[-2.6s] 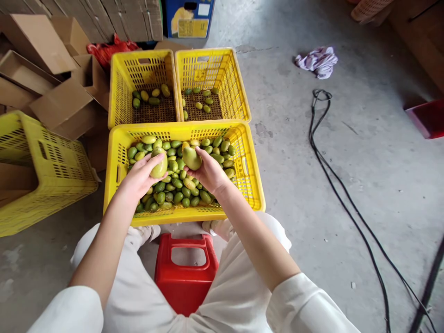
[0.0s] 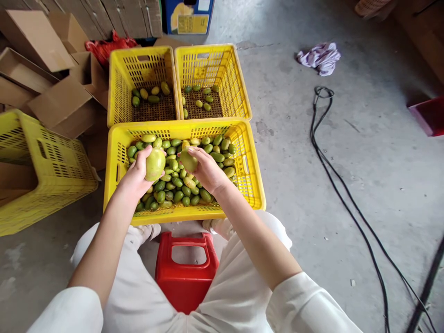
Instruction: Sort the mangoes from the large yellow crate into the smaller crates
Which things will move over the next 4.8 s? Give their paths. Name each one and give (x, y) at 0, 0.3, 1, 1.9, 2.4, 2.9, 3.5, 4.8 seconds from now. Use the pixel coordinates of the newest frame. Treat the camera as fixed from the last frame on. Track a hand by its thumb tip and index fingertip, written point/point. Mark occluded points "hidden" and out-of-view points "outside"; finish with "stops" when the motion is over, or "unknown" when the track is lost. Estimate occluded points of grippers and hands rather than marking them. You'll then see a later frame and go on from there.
large yellow-green mango: (155, 164) (154, 162) (147, 163) (146, 160) (151, 163) (151, 160) (147, 159) (157, 157)
green mango: (189, 160) (192, 157) (193, 156) (191, 159) (194, 159) (198, 153) (201, 152) (199, 156)
left hand: (153, 139)/(158, 149) (150, 137)/(159, 146) (150, 141)/(147, 148) (140, 132)/(149, 147) (159, 144)/(151, 151) (144, 139)/(155, 146) (136, 130)/(149, 144) (158, 145)/(147, 148)
right hand: (182, 146)/(187, 150) (192, 143)/(191, 148) (192, 137)/(189, 145) (188, 138)/(187, 150) (193, 136)/(188, 147) (198, 130)/(194, 146) (204, 125)/(195, 141) (194, 141)/(197, 142)

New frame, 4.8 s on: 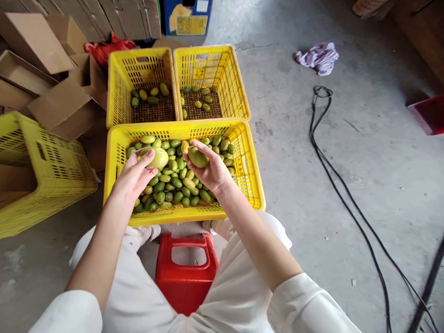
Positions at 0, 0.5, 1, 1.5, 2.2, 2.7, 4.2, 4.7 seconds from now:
large yellow-green mango: (156, 158) (149, 166) (145, 165) (148, 168) (150, 166) (148, 166) (151, 168) (151, 164)
left hand: (157, 146)/(146, 149) (154, 150)/(155, 151) (145, 139)/(150, 150) (155, 148)/(150, 152) (145, 139)/(155, 150) (155, 149)/(151, 156) (137, 145)/(152, 151) (155, 145)/(154, 151)

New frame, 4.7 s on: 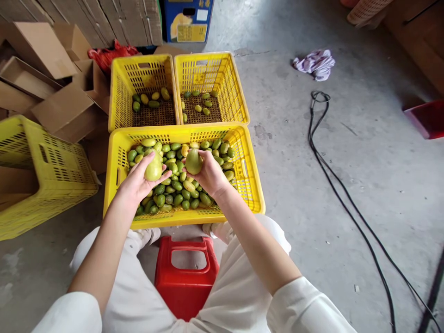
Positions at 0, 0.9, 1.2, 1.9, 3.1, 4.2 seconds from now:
left hand: (156, 149)/(155, 154) (157, 149)/(153, 157) (157, 154)/(154, 157) (155, 147)/(157, 153) (146, 151)/(159, 154) (156, 150)/(161, 151)
right hand: (193, 144)/(190, 152) (184, 149)/(190, 155) (189, 142)/(187, 154) (186, 143)/(189, 154) (191, 141)/(188, 154) (188, 146)/(187, 156)

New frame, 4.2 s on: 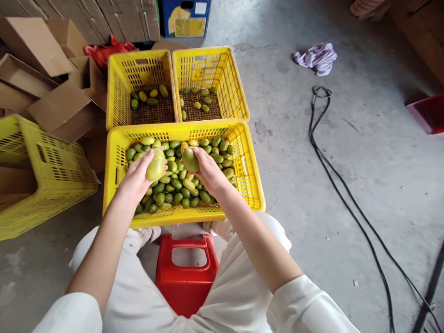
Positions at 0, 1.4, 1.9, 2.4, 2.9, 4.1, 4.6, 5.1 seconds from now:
large yellow-green mango: (155, 165) (152, 167) (151, 170) (145, 168) (134, 162) (143, 161) (138, 155) (144, 155)
green mango: (190, 160) (191, 161) (192, 160) (192, 159) (198, 155) (202, 147) (200, 146) (204, 149)
left hand: (153, 148)/(159, 149) (147, 147)/(158, 153) (160, 156)/(154, 157) (146, 150)/(154, 153) (130, 142)/(137, 152) (149, 149)/(142, 151) (139, 144)/(138, 147) (141, 141)/(144, 148)
right hand: (187, 144)/(185, 154) (186, 141)/(180, 152) (178, 149)/(184, 150) (185, 143)/(189, 151) (194, 133)/(192, 145) (192, 139)/(202, 140) (200, 132)/(197, 141) (202, 128)/(194, 140)

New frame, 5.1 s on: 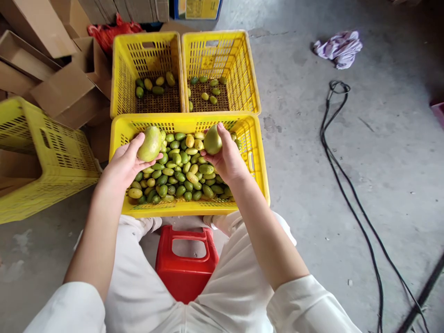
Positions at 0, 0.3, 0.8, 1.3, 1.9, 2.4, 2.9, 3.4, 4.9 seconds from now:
large yellow-green mango: (150, 143) (155, 144) (148, 139) (145, 145) (157, 144) (145, 143) (134, 145) (143, 145) (142, 145)
green mango: (213, 140) (219, 139) (220, 136) (223, 133) (222, 138) (222, 143) (216, 145) (219, 141) (220, 137)
left hand: (147, 129)/(150, 136) (155, 129)/(155, 135) (144, 128)/(145, 127) (154, 135)/(149, 138) (157, 136)/(144, 135) (136, 123)/(142, 128) (151, 132)/(141, 138) (143, 126)/(139, 132) (142, 124)/(143, 136)
right hand: (214, 116)/(203, 130) (206, 126)/(215, 129) (219, 120)/(217, 120) (217, 120)/(218, 125) (220, 117)/(219, 126) (220, 118)/(213, 125) (211, 121)/(208, 134) (220, 111)/(212, 130) (219, 114)/(215, 131)

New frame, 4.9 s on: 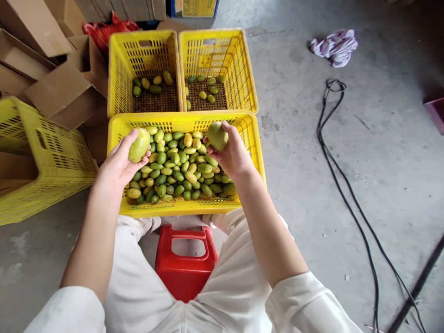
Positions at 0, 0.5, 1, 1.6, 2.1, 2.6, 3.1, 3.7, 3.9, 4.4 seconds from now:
large yellow-green mango: (139, 144) (144, 139) (141, 147) (158, 176) (153, 98) hidden hidden hidden hidden hidden
green mango: (217, 136) (213, 142) (211, 149) (203, 176) (200, 98) hidden hidden hidden hidden hidden
pale yellow mango: (133, 192) (133, 192) (133, 192) (133, 192) (133, 192) (133, 194) (138, 186) (158, 173) (158, 169) (139, 197)
blemished olive-green mango: hidden hidden hidden hidden hidden hidden hidden (217, 176) (212, 171) (207, 176)
left hand: (139, 123)/(140, 135) (138, 122)/(138, 130) (139, 130)/(143, 137) (158, 169)/(156, 167) (136, 87)/(144, 94) (146, 186)/(142, 180) (149, 193)/(146, 188) (171, 166)/(167, 167) (171, 153)/(171, 155) (164, 157)/(155, 163)
right hand: (216, 113)/(213, 130) (208, 121)/(212, 128) (206, 134)/(211, 136) (202, 171)/(203, 169) (212, 99)/(207, 100) (215, 159)/(216, 156) (213, 170)/(214, 164) (207, 174)/(210, 172) (199, 163)/(203, 166) (203, 151)/(199, 176)

